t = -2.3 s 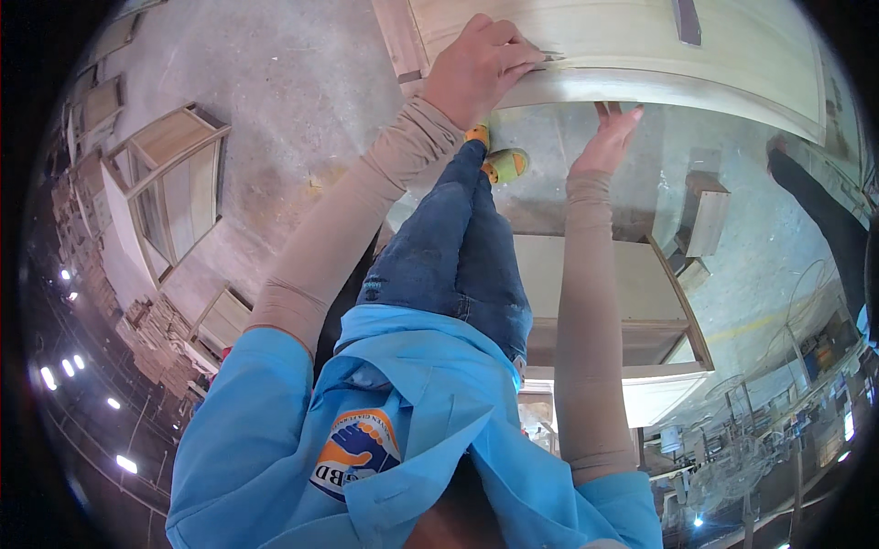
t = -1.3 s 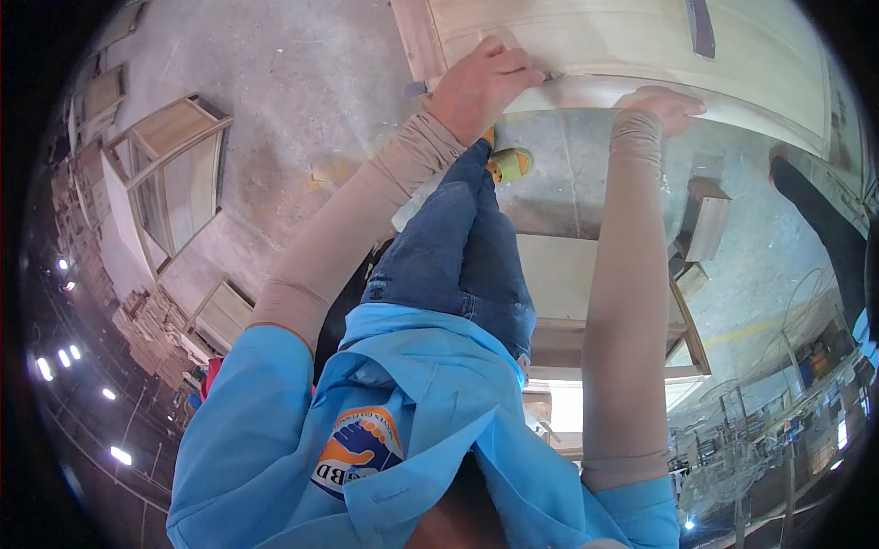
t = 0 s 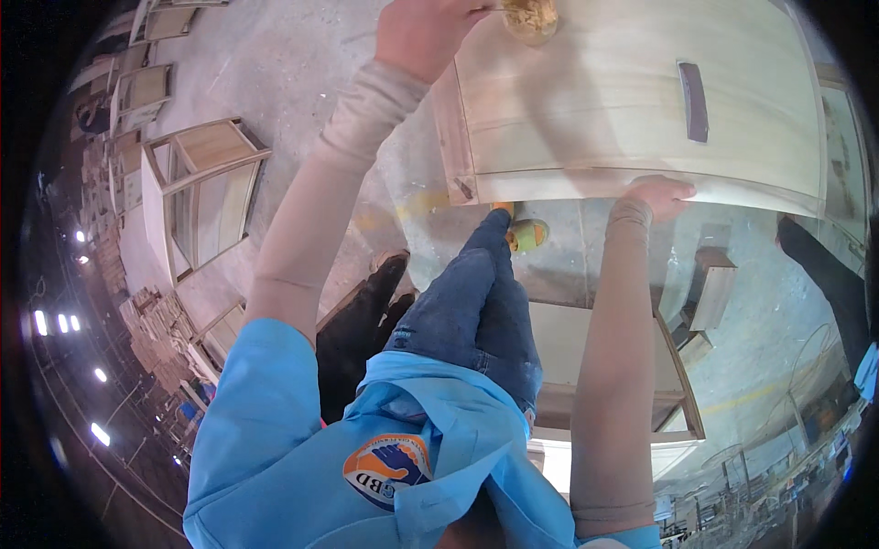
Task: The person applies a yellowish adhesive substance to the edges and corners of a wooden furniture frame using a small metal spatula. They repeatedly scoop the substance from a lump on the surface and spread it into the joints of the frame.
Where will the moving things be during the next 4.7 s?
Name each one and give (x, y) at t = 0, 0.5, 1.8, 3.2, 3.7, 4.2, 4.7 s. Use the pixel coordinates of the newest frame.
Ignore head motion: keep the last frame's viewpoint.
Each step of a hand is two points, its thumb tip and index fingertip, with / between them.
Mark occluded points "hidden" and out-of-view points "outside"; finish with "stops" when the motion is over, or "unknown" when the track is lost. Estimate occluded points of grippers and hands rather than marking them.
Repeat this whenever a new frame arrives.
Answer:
small metal spatula: (492, 7) hidden (510, 173) (494, 175) (487, 174) (474, 173) (472, 175)
left hand: (485, 14)/(479, 13) outside (537, 181)/(547, 171) (525, 180)/(537, 170) (514, 181)/(527, 173) (506, 182)/(519, 172) (494, 185)/(520, 170)

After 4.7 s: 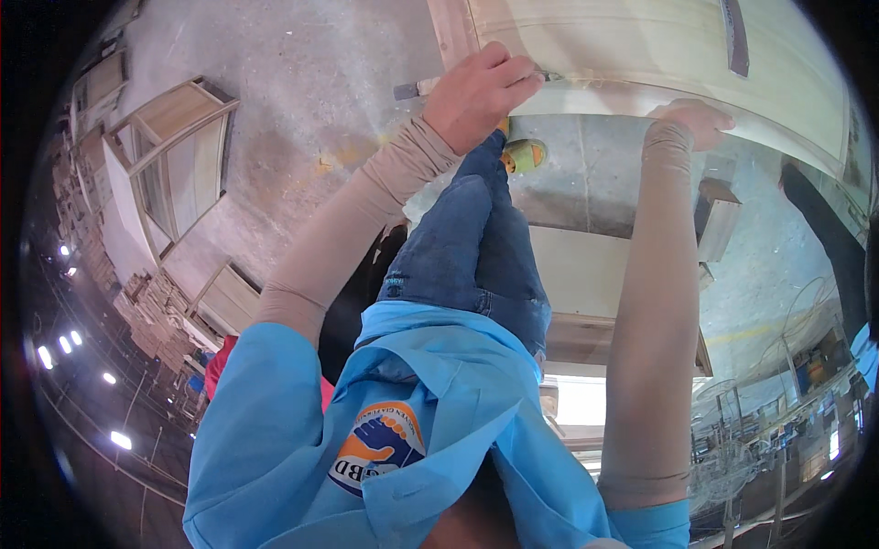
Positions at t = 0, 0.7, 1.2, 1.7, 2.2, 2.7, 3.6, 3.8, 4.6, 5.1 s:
small metal spatula: (483, 84) (489, 77) (513, 68) (512, 68) (557, 48) (612, 50) (546, 45) (540, 38) (599, 36) (531, 27)
left hand: (510, 96)/(544, 79) (532, 85)/(548, 76) (565, 82)/(573, 77) (572, 78)/(572, 72) (580, 68)/(587, 59) (610, 59)/(604, 59) (551, 68)/(538, 56) (552, 61)/(543, 54) (592, 56)/(592, 54) (547, 55)/(545, 52)

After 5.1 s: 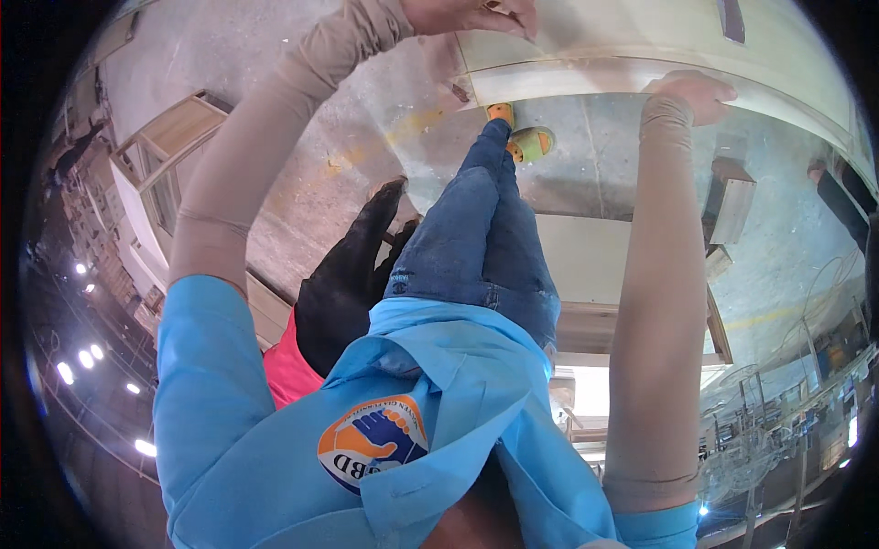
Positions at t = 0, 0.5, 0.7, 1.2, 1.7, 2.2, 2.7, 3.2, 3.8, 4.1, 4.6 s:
small metal spatula: (500, 11) (505, 85) (504, 91) (521, 113) (569, 110) (562, 111) (546, 106) (540, 105) (568, 99) (551, 102) (449, 90)
left hand: (520, 38)/(519, 35) (517, 88)/(517, 77) (519, 95)/(517, 83) (533, 106)/(527, 98) (581, 100)/(575, 95) (573, 94)/(566, 87) (553, 90)/(544, 83) (557, 91)/(548, 83) (586, 90)/(580, 80) (570, 94)/(564, 81) (490, 87)/(500, 68)
right hand: (731, 92)/(714, 89) (728, 91)/(707, 88) (732, 96)/(727, 105) (770, 54)/(799, 57) (751, 28)/(776, 20) stops

